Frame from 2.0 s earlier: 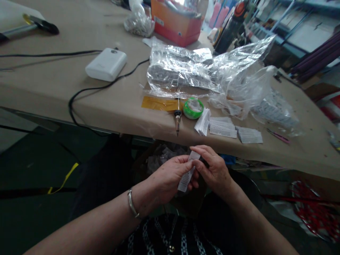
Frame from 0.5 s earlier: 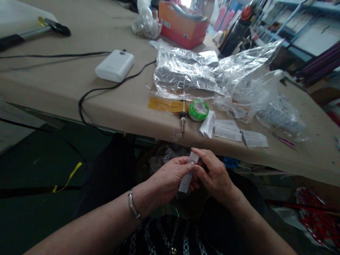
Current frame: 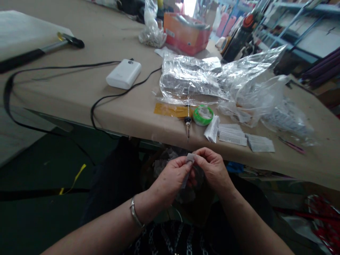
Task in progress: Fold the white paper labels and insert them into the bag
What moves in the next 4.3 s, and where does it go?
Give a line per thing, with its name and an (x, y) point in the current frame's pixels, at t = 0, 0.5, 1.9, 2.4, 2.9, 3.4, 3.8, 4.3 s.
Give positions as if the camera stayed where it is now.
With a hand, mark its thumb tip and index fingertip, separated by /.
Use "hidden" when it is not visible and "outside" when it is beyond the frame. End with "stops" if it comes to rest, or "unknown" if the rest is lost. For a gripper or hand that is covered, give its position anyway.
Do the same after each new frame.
white paper labels: (188, 169) (187, 150) hidden hidden hidden hidden hidden hidden
white paper labels: hidden hidden hidden (214, 135) (210, 156) (208, 166) (213, 170) (212, 169)
left hand: (198, 162)/(197, 170) (187, 149)/(189, 150) (179, 151)/(180, 146) (190, 162)/(192, 164) (214, 154)/(216, 155) (212, 158)/(215, 159) (223, 161)/(227, 162) (219, 161)/(222, 163)
right hand: (193, 156)/(194, 159) (189, 148)/(188, 149) (212, 152)/(211, 150) (218, 145)/(214, 142) (220, 166)/(218, 156) (234, 149)/(228, 146) (218, 172)/(212, 175) (244, 161)/(248, 148)

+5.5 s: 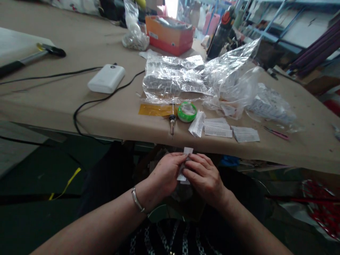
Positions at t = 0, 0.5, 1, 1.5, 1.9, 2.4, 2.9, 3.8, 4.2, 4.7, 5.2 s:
white paper labels: (185, 166) (183, 168) (184, 179) (182, 177) (182, 177) (180, 177) (175, 174) (171, 146) (171, 145) (171, 147) hidden
left hand: (192, 157)/(193, 156) (190, 158)/(193, 159) (194, 167)/(197, 172) (192, 168)/(193, 173) (191, 167)/(192, 173) (192, 166)/(191, 176) (187, 165)/(185, 175) (169, 142)/(172, 148) (169, 141)/(172, 146) (168, 145)/(172, 150) (160, 155)/(165, 154)
right hand: (189, 174)/(182, 172) (189, 175)/(186, 167) (189, 161)/(190, 162) (188, 163)/(185, 150) (188, 163)/(184, 153) (189, 160)/(189, 162) (182, 158)/(184, 161) (174, 143)/(174, 145) (175, 141)/(175, 144) (174, 147)/(174, 147) (187, 118)/(187, 111)

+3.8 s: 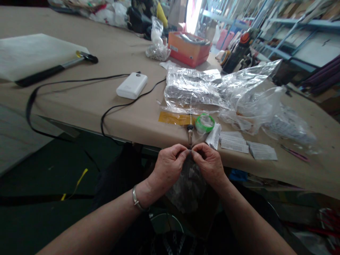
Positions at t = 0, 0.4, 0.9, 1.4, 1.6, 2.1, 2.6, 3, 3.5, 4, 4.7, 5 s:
white paper labels: hidden hidden hidden hidden hidden (217, 141) (210, 169) (210, 176) (215, 177) (211, 176) (213, 180) (207, 179)
left hand: (189, 152)/(191, 157) (188, 150)/(190, 156) (187, 154)/(190, 160) (177, 163)/(180, 162) (179, 165)/(182, 167) (200, 171)/(201, 175) (217, 163)/(219, 164) (216, 167)/(219, 169) (222, 167)/(226, 169) (219, 169)/(221, 170) (221, 171)/(224, 173) (214, 171)/(218, 171)
right hand: (192, 152)/(192, 155) (193, 151)/(193, 154) (193, 157)/(193, 157) (207, 129)/(207, 123) (222, 135)/(223, 136) (222, 153)/(217, 151) (226, 167)/(226, 154) (235, 156)/(229, 152) (220, 186)/(213, 187) (247, 169)/(256, 155) (253, 177)/(249, 171) (211, 189)/(204, 186)

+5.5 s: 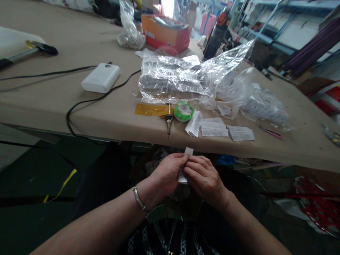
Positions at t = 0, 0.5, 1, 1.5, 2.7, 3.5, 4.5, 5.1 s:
white paper labels: (184, 167) (189, 180) (185, 181) (180, 176) (168, 148) (168, 144) hidden hidden
white paper labels: hidden hidden hidden hidden hidden hidden (195, 129) (190, 159)
left hand: (192, 157)/(194, 158) (200, 169)/(201, 179) (197, 172)/(196, 180) (192, 167)/(192, 172) (167, 149)/(171, 148) (166, 141)/(170, 145) (171, 156)/(174, 157) (195, 151)/(197, 151)
right hand: (188, 177)/(183, 172) (197, 175)/(189, 164) (194, 174)/(186, 159) (186, 167)/(184, 151) (171, 146)/(172, 148) (171, 141)/(171, 144) (198, 140)/(194, 134) (204, 149)/(205, 135)

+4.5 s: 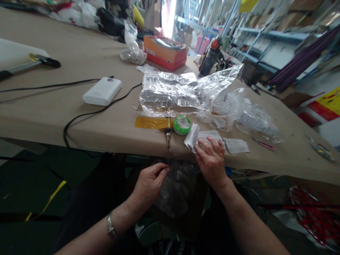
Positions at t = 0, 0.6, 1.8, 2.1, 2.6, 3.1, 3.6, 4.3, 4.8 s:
white paper labels: (194, 142) (190, 173) (200, 179) (200, 182) (200, 182) (191, 180) (192, 191) (188, 191) (184, 192)
left hand: (170, 170)/(173, 171) (194, 164)/(196, 165) (208, 170)/(211, 172) (208, 171)/(211, 175) (206, 173)/(209, 175) (197, 172)/(199, 172) (201, 180)/(205, 187) (198, 181)/(198, 191) (195, 182)/(196, 188)
right hand: (197, 153)/(193, 147) (203, 162)/(204, 149) (221, 174)/(219, 165) (234, 159)/(234, 150) (237, 168)/(235, 164) (194, 189)/(188, 188) (201, 190)/(194, 167) (195, 182)/(192, 164) (190, 180)/(186, 167)

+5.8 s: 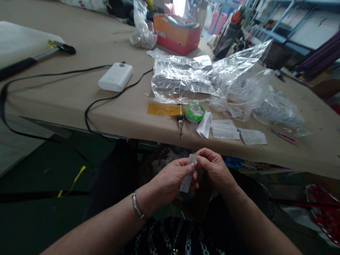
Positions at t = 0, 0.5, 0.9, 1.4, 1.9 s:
white paper labels: (188, 174) (179, 150) (180, 145) (180, 143) hidden
left hand: (197, 163)/(198, 172) (180, 151)/(183, 152) (177, 142)/(181, 146) (178, 141)/(181, 145) (169, 147)/(171, 143)
right hand: (196, 158)/(196, 160) (182, 147)/(184, 151) (182, 143)/(183, 146) (183, 141)/(182, 144) (187, 153)/(186, 156)

